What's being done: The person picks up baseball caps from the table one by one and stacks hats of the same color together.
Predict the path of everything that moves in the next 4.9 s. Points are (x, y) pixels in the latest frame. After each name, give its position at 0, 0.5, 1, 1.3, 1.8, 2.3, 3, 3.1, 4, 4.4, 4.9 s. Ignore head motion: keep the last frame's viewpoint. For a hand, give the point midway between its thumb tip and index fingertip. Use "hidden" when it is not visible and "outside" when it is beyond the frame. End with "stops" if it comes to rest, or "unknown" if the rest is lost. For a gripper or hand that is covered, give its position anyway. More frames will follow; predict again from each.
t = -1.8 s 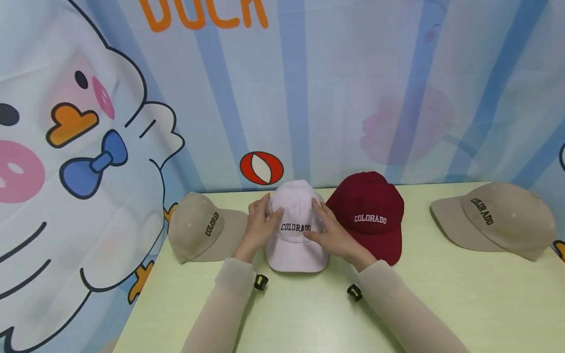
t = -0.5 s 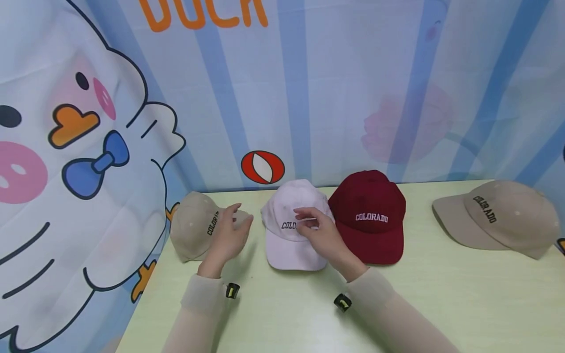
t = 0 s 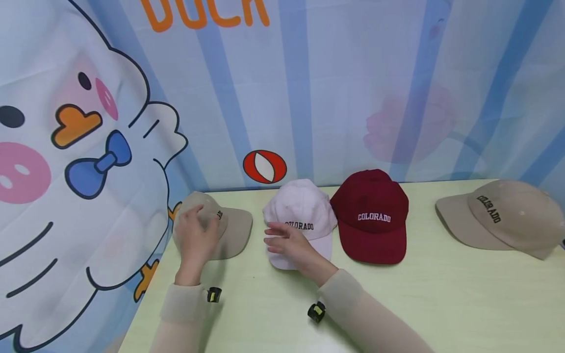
beige baseball cap: (212, 224) (209, 226) (209, 227) (210, 228) (212, 224) (219, 221) (266, 237) (271, 239) (324, 272) (337, 285) (346, 295)
left hand: (215, 208) (187, 213) (187, 215) (190, 210) (193, 198) (202, 194) (252, 206) (258, 208) (308, 226) (317, 236) (324, 246)
right hand: (268, 227) (256, 237) (250, 241) (253, 241) (257, 239) (272, 234) (303, 211) (305, 209) (342, 228) (356, 247) (362, 256)

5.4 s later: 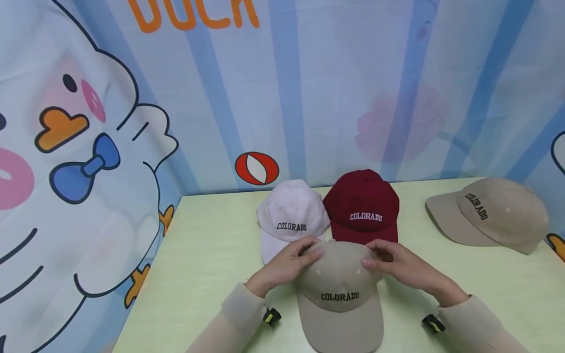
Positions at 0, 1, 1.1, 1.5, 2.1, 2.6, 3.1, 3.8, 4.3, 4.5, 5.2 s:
beige baseball cap: (488, 214) (488, 214) (488, 214) (488, 214) (488, 214) (488, 214) (488, 214) (488, 214) (489, 215) (485, 215) (475, 208)
left hand: (320, 246) (321, 233) (323, 230) (368, 229) (405, 227) (412, 222) unknown
right hand: (356, 253) (359, 245) (362, 244) (388, 231) (426, 219) (461, 211) (494, 203) (513, 194) (515, 199) (513, 195) (512, 184)

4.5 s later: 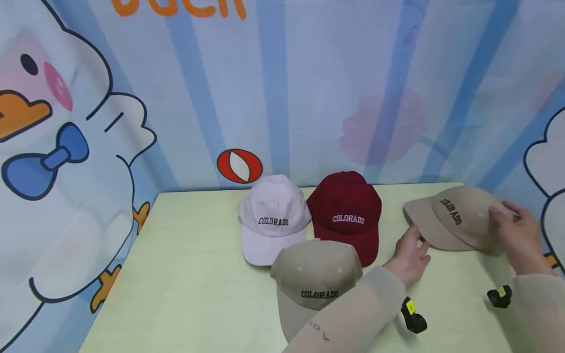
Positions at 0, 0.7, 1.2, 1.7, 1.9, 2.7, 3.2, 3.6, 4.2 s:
beige baseball cap: (460, 219) (453, 212) (441, 211) (428, 215) (415, 219) (374, 265) (351, 293) (335, 300) (328, 301)
left hand: (411, 220) (406, 229) (390, 237) (351, 217) (336, 211) (327, 202) (325, 238) (315, 246) (305, 249)
right hand: (485, 200) (485, 189) (474, 183) (461, 181) (448, 183) (398, 206) (368, 229) (350, 236) (343, 252)

